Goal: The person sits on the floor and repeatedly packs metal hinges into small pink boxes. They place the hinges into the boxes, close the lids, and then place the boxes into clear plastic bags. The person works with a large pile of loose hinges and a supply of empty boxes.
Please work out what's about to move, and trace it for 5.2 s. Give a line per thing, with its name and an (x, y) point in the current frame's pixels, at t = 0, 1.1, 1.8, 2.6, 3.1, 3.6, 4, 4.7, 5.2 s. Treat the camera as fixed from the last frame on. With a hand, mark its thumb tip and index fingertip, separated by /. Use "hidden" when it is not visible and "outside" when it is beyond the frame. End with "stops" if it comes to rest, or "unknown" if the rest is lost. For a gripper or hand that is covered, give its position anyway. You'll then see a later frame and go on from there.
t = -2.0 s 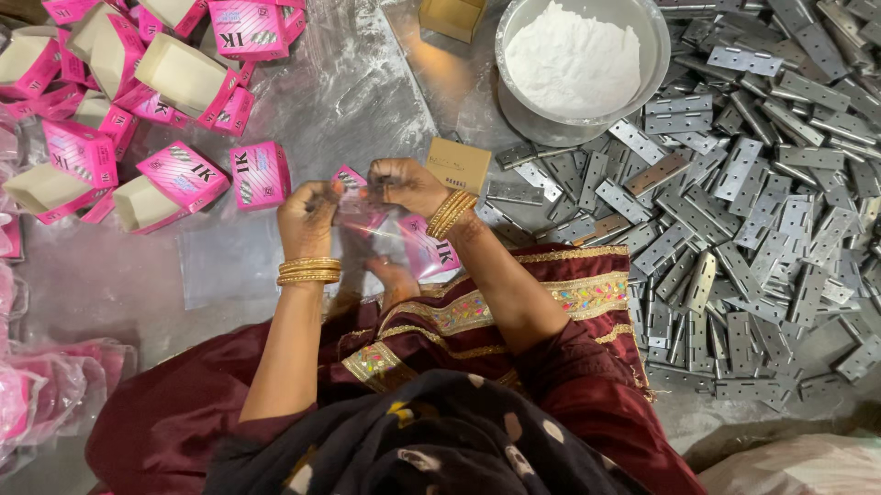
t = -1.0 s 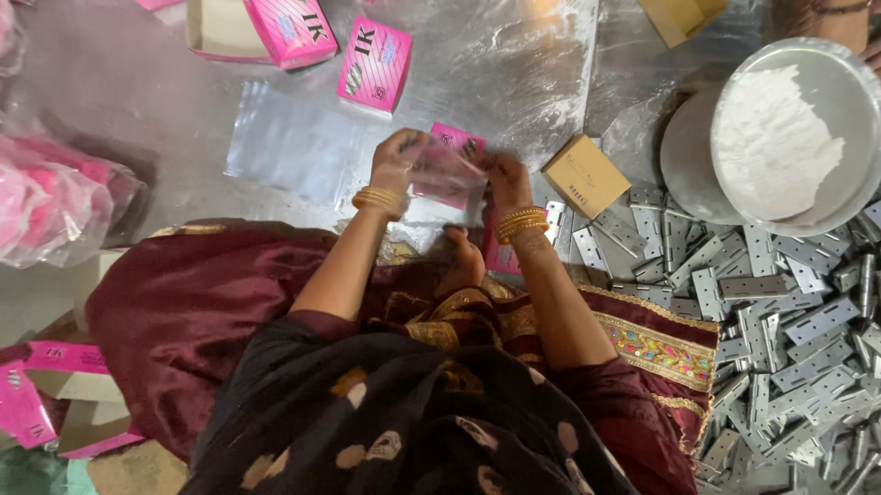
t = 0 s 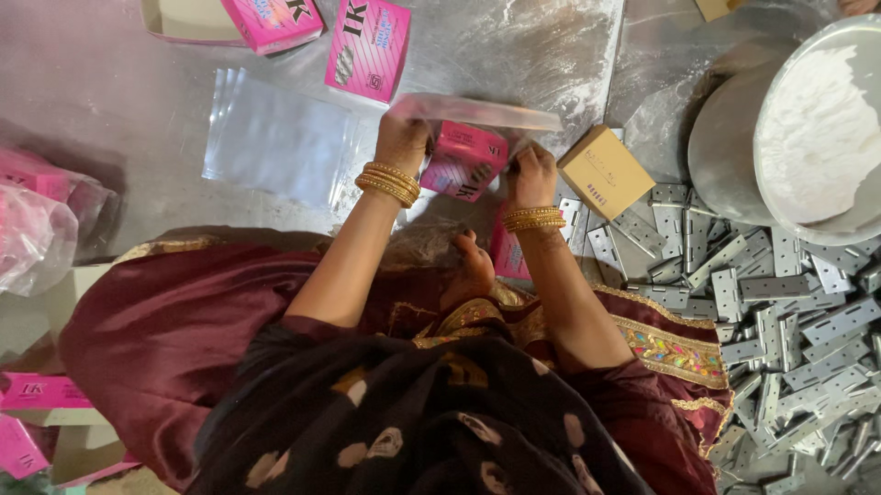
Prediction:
pink IK box: (464, 161) (467, 167) (414, 193) (391, 218) (389, 268) (304, 336) outside outside (238, 188)
clear plastic bag: (471, 133) (468, 134) (392, 182) (408, 206) (382, 278) (291, 360) outside outside (240, 187)
left hand: (437, 107)/(439, 114) (436, 144)/(433, 127) (424, 154)/(420, 155) (473, 181)/(474, 130) (444, 173)/(443, 162) (414, 186)/(382, 160) (316, 203)/(294, 198) (226, 180)/(218, 170) (299, 148)/(288, 143)
right hand: (522, 145)/(511, 147) (515, 168)/(502, 172) (501, 172)/(493, 167) (512, 161)/(501, 173) (564, 170)/(561, 161) (597, 160)/(582, 156) (588, 175)/(577, 169) (595, 177)/(583, 171) (618, 164)/(622, 156)

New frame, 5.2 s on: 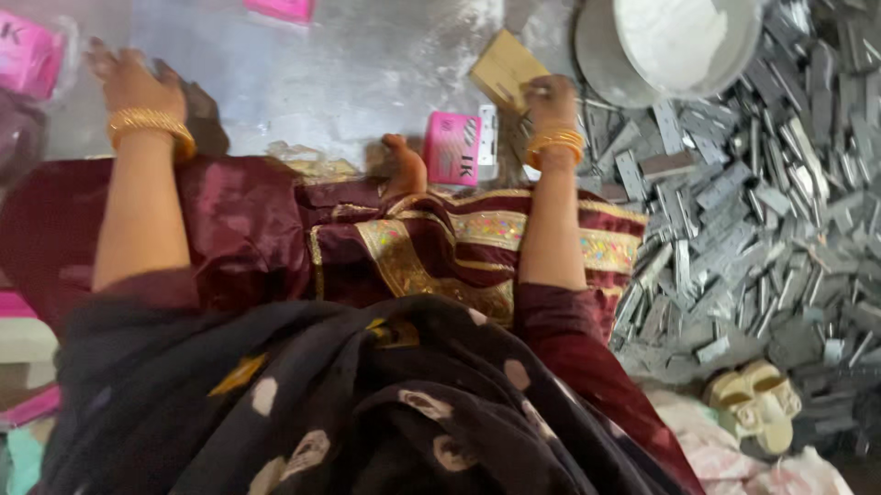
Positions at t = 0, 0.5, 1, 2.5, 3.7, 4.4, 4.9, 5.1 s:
pink IK box lid: (453, 148) (465, 138) (463, 95) (448, 78) (433, 86) (416, 97) (435, 109) (445, 99)
open empty pink IK carton: outside outside outside outside outside (25, 91) hidden hidden
left hand: (178, 83)/(163, 77) (292, 81)/(278, 68) (273, 62)/(257, 50) (277, 114)/(279, 115) outside outside unknown
right hand: (529, 86)/(533, 77) (447, 135)/(499, 71) (448, 126)/(487, 43) (429, 90)/(472, 19) (429, 102)/(457, 16) (413, 106)/(431, 56) (435, 116)/(452, 61) (434, 110)/(463, 43)

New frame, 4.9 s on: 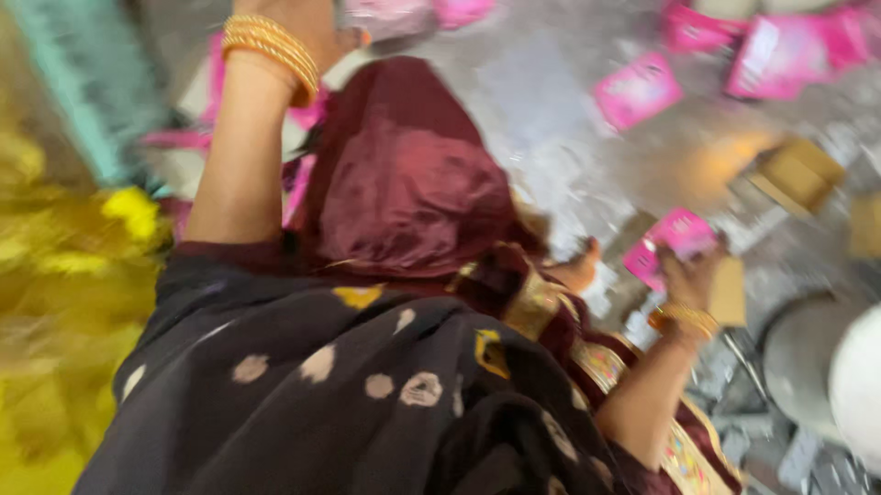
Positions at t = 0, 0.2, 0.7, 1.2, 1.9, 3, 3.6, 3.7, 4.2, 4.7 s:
pink IK box lid: (669, 246) (688, 246) (707, 246) (705, 236) (699, 242) (672, 245) (698, 239) (700, 240) (700, 240) outside
empty pink IK box: (637, 91) (637, 91) (657, 71) outside (380, 67) stops
right hand: (659, 250)/(710, 233) (670, 245)/(738, 230) (687, 241)/(778, 235) (688, 233)/(768, 227) (684, 237)/(762, 234) (650, 244)/(730, 229) (679, 240)/(755, 222) (680, 240)/(755, 221) (681, 240)/(759, 220) outside

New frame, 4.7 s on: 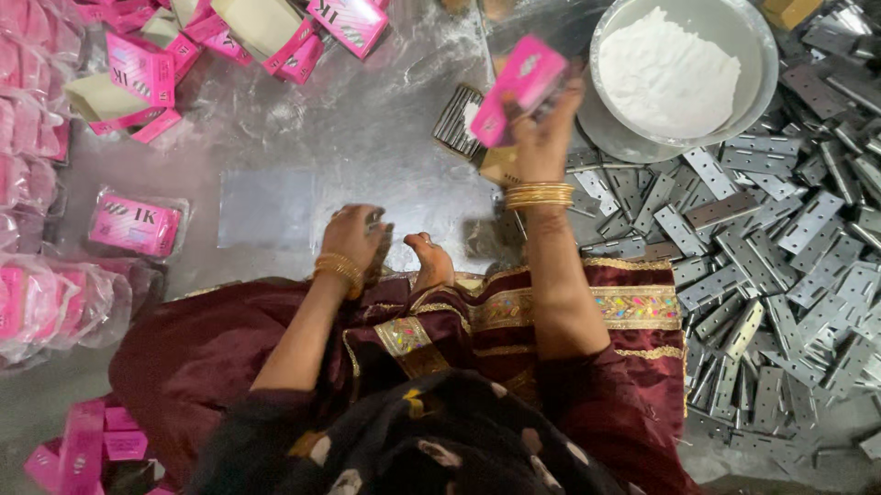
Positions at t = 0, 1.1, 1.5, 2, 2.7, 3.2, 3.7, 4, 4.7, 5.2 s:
pink IK box lid: (518, 91) (425, 199) (392, 205) (357, 208) (362, 201) (365, 205) (360, 218) (359, 222) (368, 224) (368, 224)
cardboard tray of hinges: (464, 121) (369, 210) (341, 210) (318, 218) (320, 220) hidden hidden hidden hidden hidden
clear plastic bag: hidden hidden hidden hidden hidden hidden hidden hidden (336, 216) (384, 222)
left hand: (383, 222)/(379, 212) (366, 243)/(337, 192) (355, 223)/(343, 191) (351, 225)/(343, 193) (349, 216)/(345, 200) (330, 209)/(320, 195) (293, 229)/(276, 216) (277, 229)/(275, 225) (347, 246)/(345, 244) (385, 210)/(331, 154)
right hand: (504, 103)/(565, 65) (429, 222)/(439, 149) (405, 237)/(402, 162) (371, 234)/(351, 168) (363, 220)/(339, 173) (356, 207)/(344, 182) (351, 237)/(354, 183) (371, 225)/(373, 187) (399, 196)/(372, 204) (422, 196)/(406, 184)

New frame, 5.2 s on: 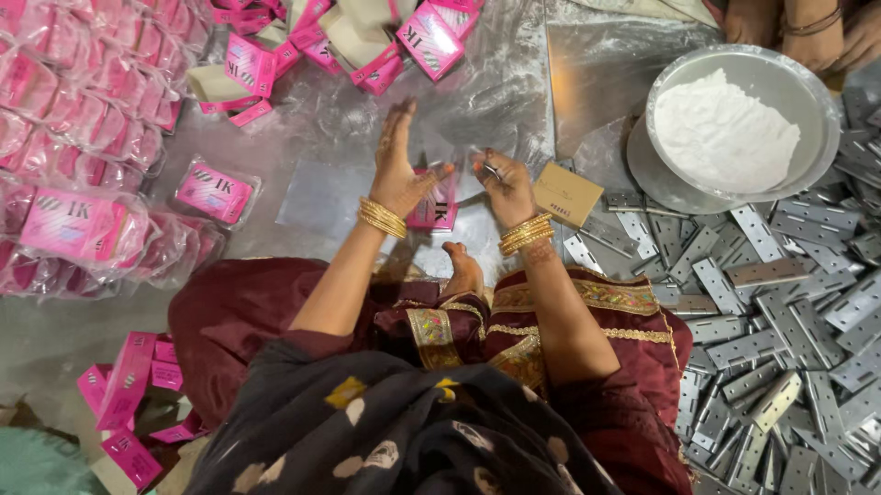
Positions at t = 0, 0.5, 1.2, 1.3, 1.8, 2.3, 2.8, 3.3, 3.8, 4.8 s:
clear plastic bag: (447, 186) (440, 205) (440, 227) (441, 229) (436, 228) (427, 251) (454, 243) (439, 198) (437, 189) (438, 173)
left hand: (453, 166)/(418, 110) (439, 137)/(428, 151) (446, 153)/(430, 178) (448, 158)/(435, 176) (436, 170)/(426, 179) (416, 188)/(414, 188) (405, 201)/(411, 200) (405, 180)/(411, 180) (406, 182)/(405, 174) (406, 182)/(407, 171)
right hand: (484, 174)/(473, 159) (482, 170)/(466, 157) (467, 175)/(459, 153) (467, 178)/(456, 157) (463, 182)/(457, 170) (459, 186)/(452, 181) (481, 169)/(474, 175) (470, 185)/(465, 193) (472, 182)/(466, 181) (473, 188)/(469, 186)

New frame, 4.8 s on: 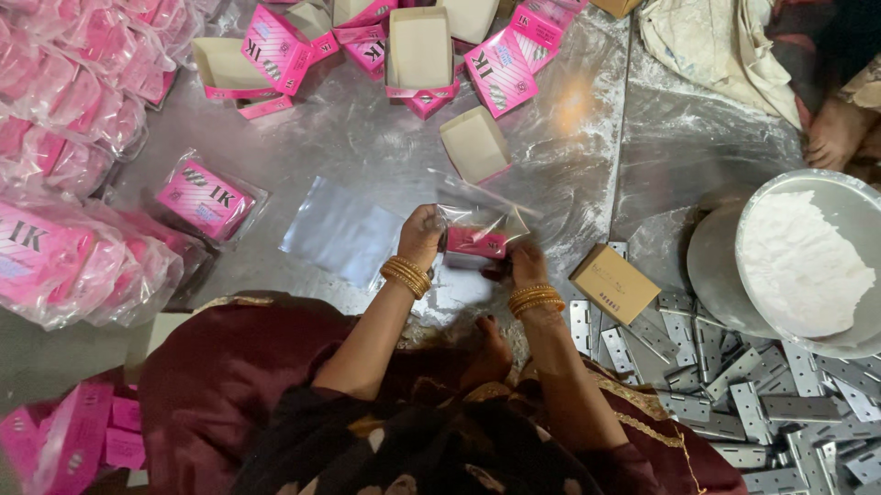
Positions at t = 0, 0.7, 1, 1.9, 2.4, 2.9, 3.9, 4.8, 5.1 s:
pink IK box lid: (476, 241) (476, 233) (476, 234) (478, 225) (489, 231) (485, 241) (488, 244) (327, 241) (224, 203)
clear plastic bag: (479, 217) (481, 215) (477, 224) (483, 211) (491, 231) (486, 242) (490, 244) (331, 245) (223, 205)
left hand: (444, 221)/(447, 208) (448, 216)/(448, 202) (445, 225)/(445, 211) (434, 236)/(438, 230) (454, 225)/(449, 226) (500, 260)/(482, 208) (476, 259)/(474, 253) (351, 246)/(325, 242) (247, 216)/(223, 192)
right hand: (511, 241)/(505, 236) (516, 236)/(504, 227) (506, 247)/(498, 239) (505, 248)/(507, 239) (548, 233)/(543, 249) (516, 234)/(510, 239) (590, 276)/(581, 267) (595, 279)/(586, 274) (592, 276)/(578, 266)

